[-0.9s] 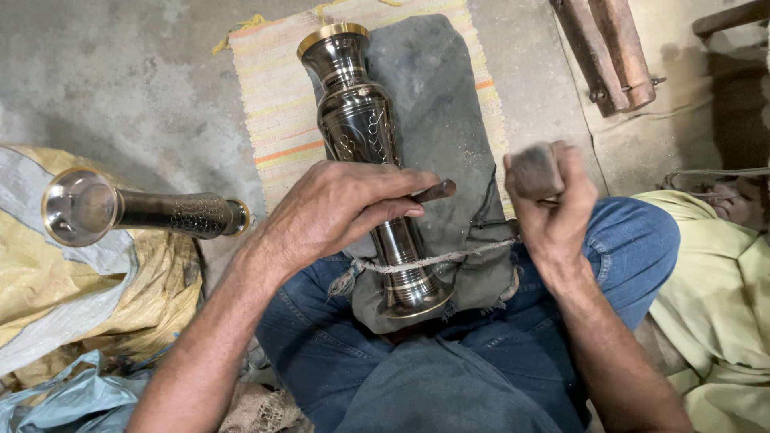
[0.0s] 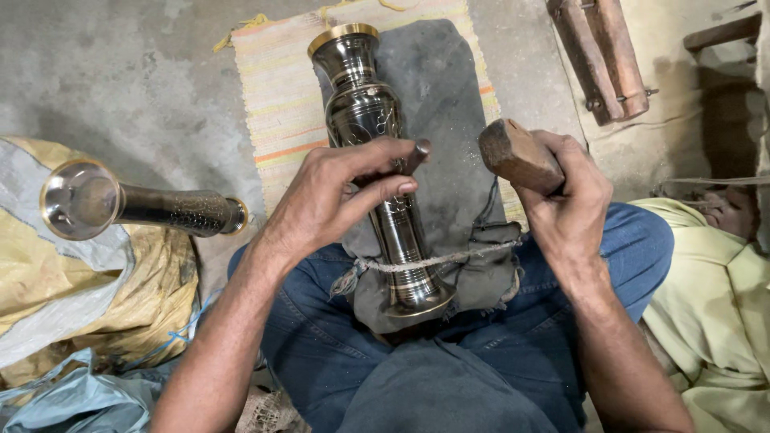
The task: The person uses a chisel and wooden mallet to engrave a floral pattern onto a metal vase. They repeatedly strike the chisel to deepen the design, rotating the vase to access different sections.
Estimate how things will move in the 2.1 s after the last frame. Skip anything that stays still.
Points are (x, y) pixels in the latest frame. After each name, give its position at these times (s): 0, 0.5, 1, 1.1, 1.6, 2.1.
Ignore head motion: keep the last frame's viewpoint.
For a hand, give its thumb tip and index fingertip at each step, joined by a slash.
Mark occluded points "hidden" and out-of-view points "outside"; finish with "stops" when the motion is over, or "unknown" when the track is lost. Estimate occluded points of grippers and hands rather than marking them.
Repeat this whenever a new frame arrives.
metal chisel: (407, 164) (430, 197) (395, 172) (394, 160) (361, 185) (369, 200)
wooden mallet: (527, 159) (558, 186) (464, 131) (456, 102) (346, 122) (331, 164)
left hand: (408, 190)/(414, 150) (417, 216)/(437, 184) (406, 187)/(400, 154) (400, 181)/(387, 149) (372, 182)/(358, 171) (374, 192)/(360, 191)
right hand: (516, 170)/(537, 142) (525, 157)/(552, 155) (497, 118)/(509, 101) (485, 111)/(493, 83) (377, 69)/(377, 52) (367, 93)/(352, 82)

